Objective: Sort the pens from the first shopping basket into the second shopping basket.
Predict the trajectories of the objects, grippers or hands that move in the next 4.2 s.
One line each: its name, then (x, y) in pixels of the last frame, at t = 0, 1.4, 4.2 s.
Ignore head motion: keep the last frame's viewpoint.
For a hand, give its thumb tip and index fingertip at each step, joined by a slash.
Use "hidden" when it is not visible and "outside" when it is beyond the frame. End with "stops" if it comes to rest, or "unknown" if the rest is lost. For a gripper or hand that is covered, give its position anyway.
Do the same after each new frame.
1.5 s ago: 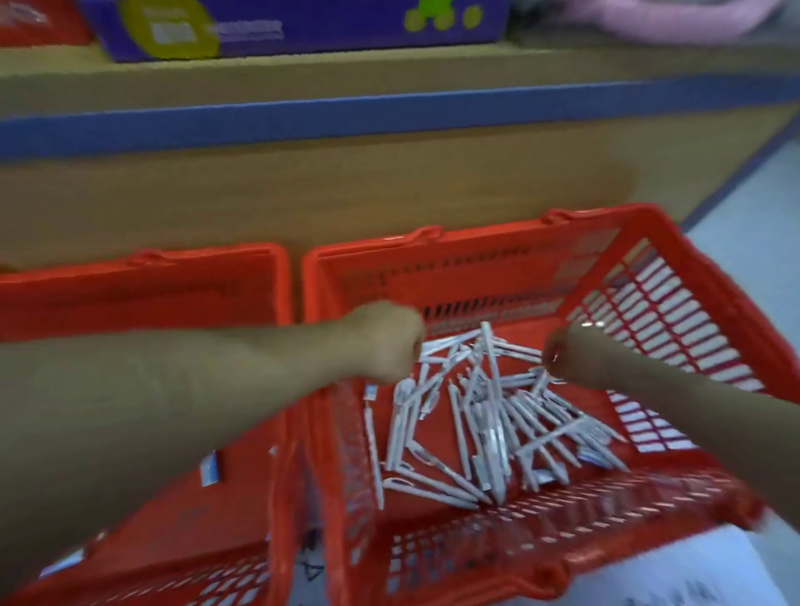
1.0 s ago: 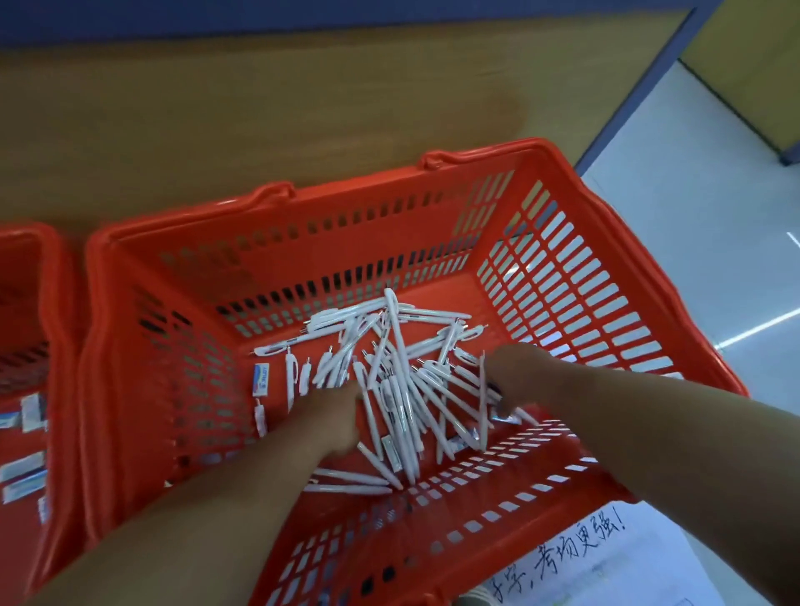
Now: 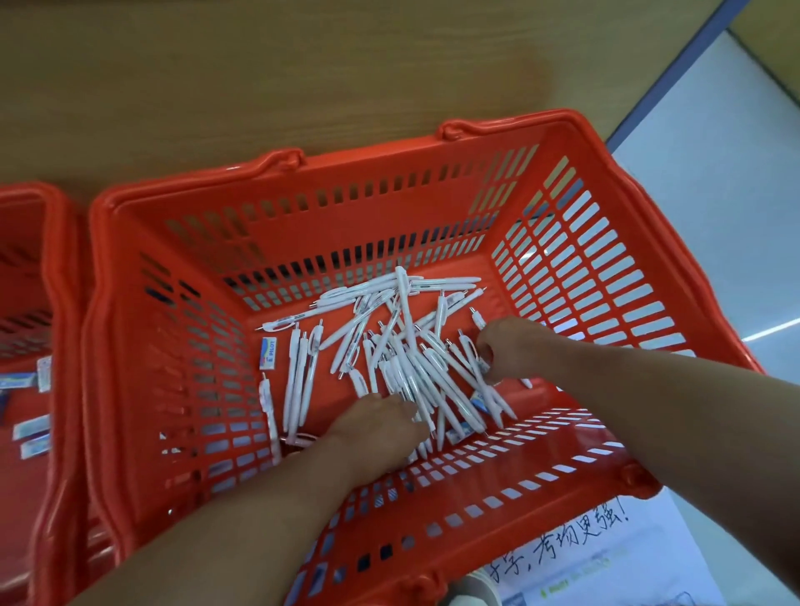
blue and white Pilot eraser: (268, 354) hidden (287, 386)
left hand: (405, 440)/(417, 419) (307, 339)/(313, 319) (323, 437)/(321, 422)
right hand: (486, 381)/(491, 362) (469, 417)/(472, 383) (454, 441)/(441, 408)

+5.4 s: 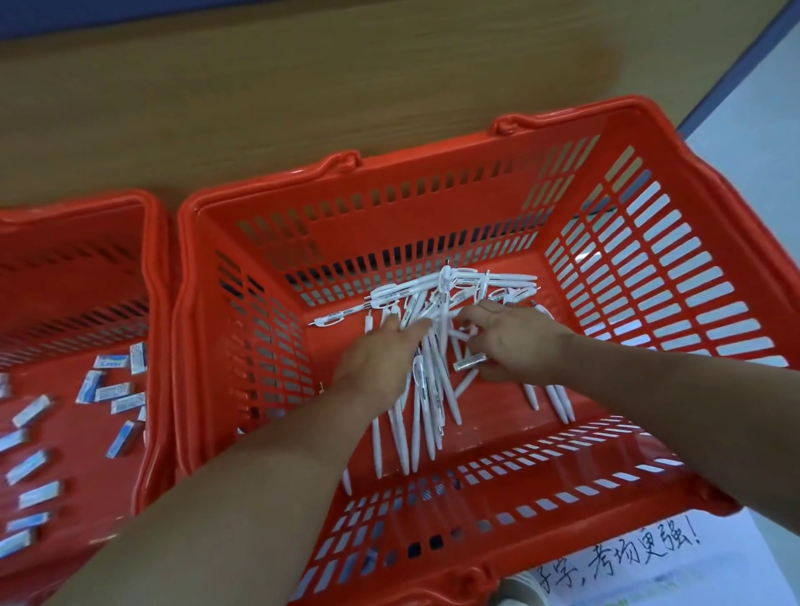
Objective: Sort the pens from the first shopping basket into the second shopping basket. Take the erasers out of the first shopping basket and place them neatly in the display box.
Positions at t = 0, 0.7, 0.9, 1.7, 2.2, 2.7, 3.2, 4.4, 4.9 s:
blue and white Pilot eraser: hidden (302, 242) (40, 257) hidden hidden hidden hidden hidden hidden
blue and white Pilot eraser: (470, 362) hidden hidden outside hidden hidden hidden hidden hidden
left hand: (390, 349)/(425, 311) (312, 263)/(340, 237) (96, 270)/(107, 272) (11, 382)/(50, 374) outside (33, 434)/(30, 397) outside unknown
right hand: (480, 368)/(480, 354) (496, 301)/(486, 309) (456, 300)/(453, 313) outside (103, 397)/(106, 372) (110, 396)/(82, 367) (35, 364)/(18, 378) unknown

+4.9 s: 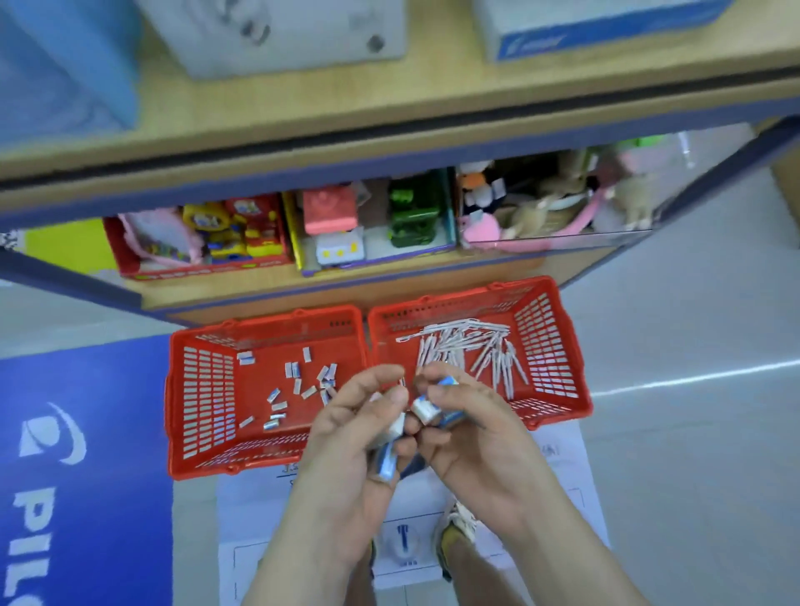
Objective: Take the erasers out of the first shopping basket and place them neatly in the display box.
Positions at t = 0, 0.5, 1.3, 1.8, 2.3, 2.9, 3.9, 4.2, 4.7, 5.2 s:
blue and white Pilot eraser: (426, 409) (686, 269) outside outside outside (490, 14) outside stops
blue and white Pilot eraser: (450, 402) (775, 305) outside outside outside hidden outside outside outside (497, 24)
blue and white Pilot eraser: hidden (738, 270) outside outside outside outside outside outside outside outside
right hand: (419, 399)/(412, 378) (777, 233)/(678, 228) outside outside outside (486, 16)/outside outside outside (536, 5)/outside (511, 14)/(501, 7)

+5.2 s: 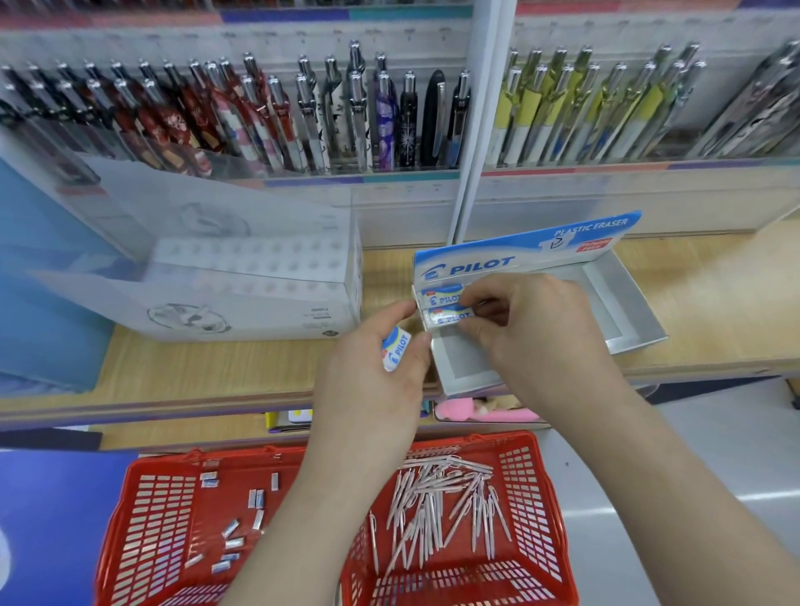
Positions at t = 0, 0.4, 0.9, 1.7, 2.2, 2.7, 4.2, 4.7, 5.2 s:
blue and white Pilot eraser: (395, 347) (384, 350) (481, 347) (458, 334) stops
blue and white Pilot eraser: hidden hidden hidden hidden hidden (444, 397) (494, 365) (465, 349) (468, 351)
blue and white Pilot eraser: hidden hidden hidden hidden hidden hidden (392, 410) (375, 388) (358, 366)
left hand: (427, 330)/(431, 291) (436, 320)/(422, 286) (505, 372)/(488, 325) (450, 332)/(463, 316) (436, 320)/(445, 316) (402, 305)/(435, 298) (488, 396)/(478, 354) (445, 348)/(445, 315) (404, 353)/(421, 294)
right hand: (461, 314)/(453, 303) (478, 299)/(480, 306) (495, 338)/(485, 319) (467, 334)/(456, 281) (471, 328)/(455, 296) (422, 432)/(446, 414) (495, 388)/(485, 350) (479, 357)/(476, 318) (463, 336)/(488, 327)

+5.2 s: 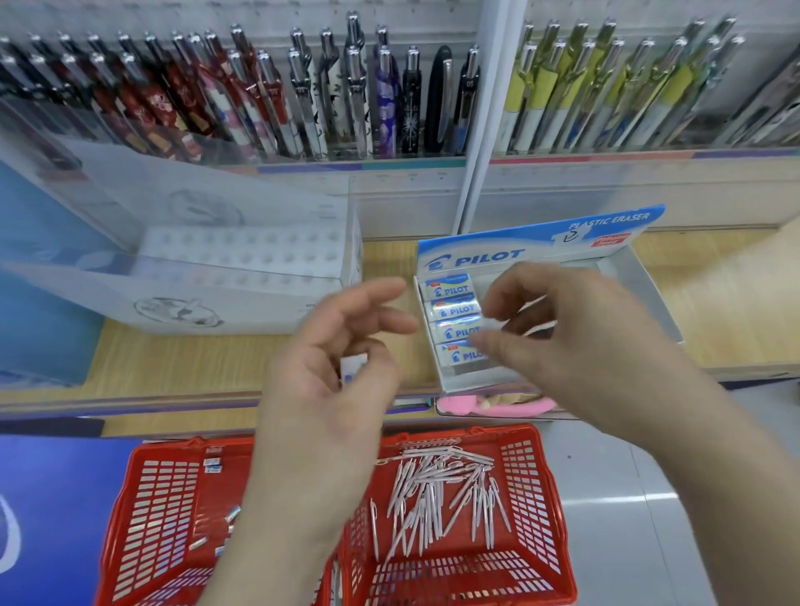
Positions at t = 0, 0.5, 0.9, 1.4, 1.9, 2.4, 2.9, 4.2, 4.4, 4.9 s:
blue and white Pilot eraser: (354, 367) (436, 376) (482, 383) (468, 371) (476, 375) (472, 371) (471, 370) (433, 399) (425, 405) hidden
left hand: (403, 354)/(422, 291) (448, 380)/(474, 302) (485, 399)/(473, 357) (453, 355)/(464, 339) (470, 366)/(471, 337) (473, 339)/(461, 338) (464, 341)/(461, 340) (284, 474)/(313, 451) (196, 581)/(216, 569) outside/(178, 602)
right hand: (466, 335)/(493, 326) (450, 395)/(447, 385) (503, 410)/(482, 363) (485, 368)/(476, 373) (474, 368)/(489, 336) (468, 354)/(504, 349) (472, 351)/(485, 341) (419, 429)/(387, 430) (298, 535)/(274, 535) (257, 557)/(246, 539)

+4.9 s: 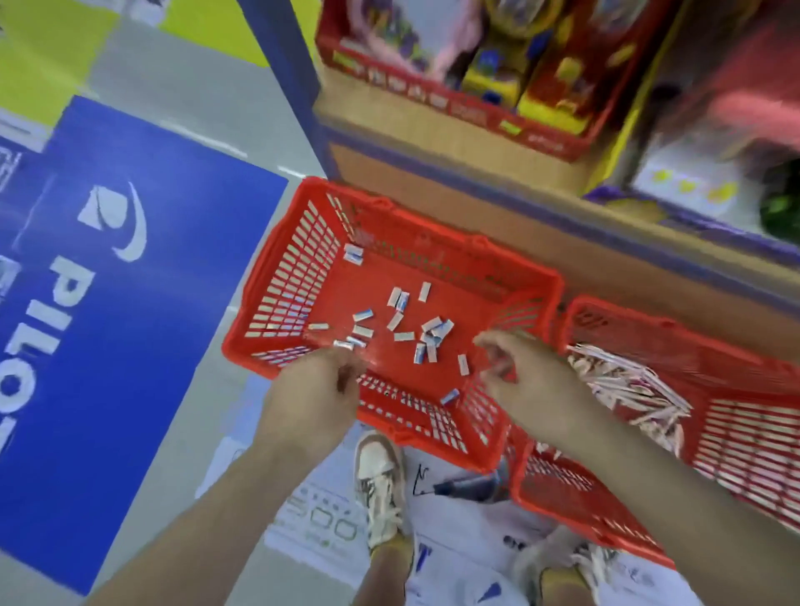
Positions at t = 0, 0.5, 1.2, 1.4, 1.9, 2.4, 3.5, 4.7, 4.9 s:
blue and white Pilot eraser: hidden hidden (439, 314) (433, 327) (426, 340) (740, 324) hidden hidden hidden
handful of blue and white erasers: hidden hidden (395, 317) (408, 321) (411, 333) (583, 379) hidden hidden hidden
handful of blue and white erasers: hidden hidden hidden hidden (450, 338) (741, 376) hidden hidden hidden
left hand: (345, 375)/(365, 375) (416, 360)/(410, 327) (400, 325)/(396, 311) (403, 320)/(407, 312) (425, 331)/(432, 327) (623, 347)/(650, 333) unknown
right hand: (481, 374)/(466, 343) (454, 346)/(425, 311) (433, 317)/(435, 303) (429, 316)/(428, 313) (420, 320)/(411, 320) (684, 281)/(643, 286) unknown

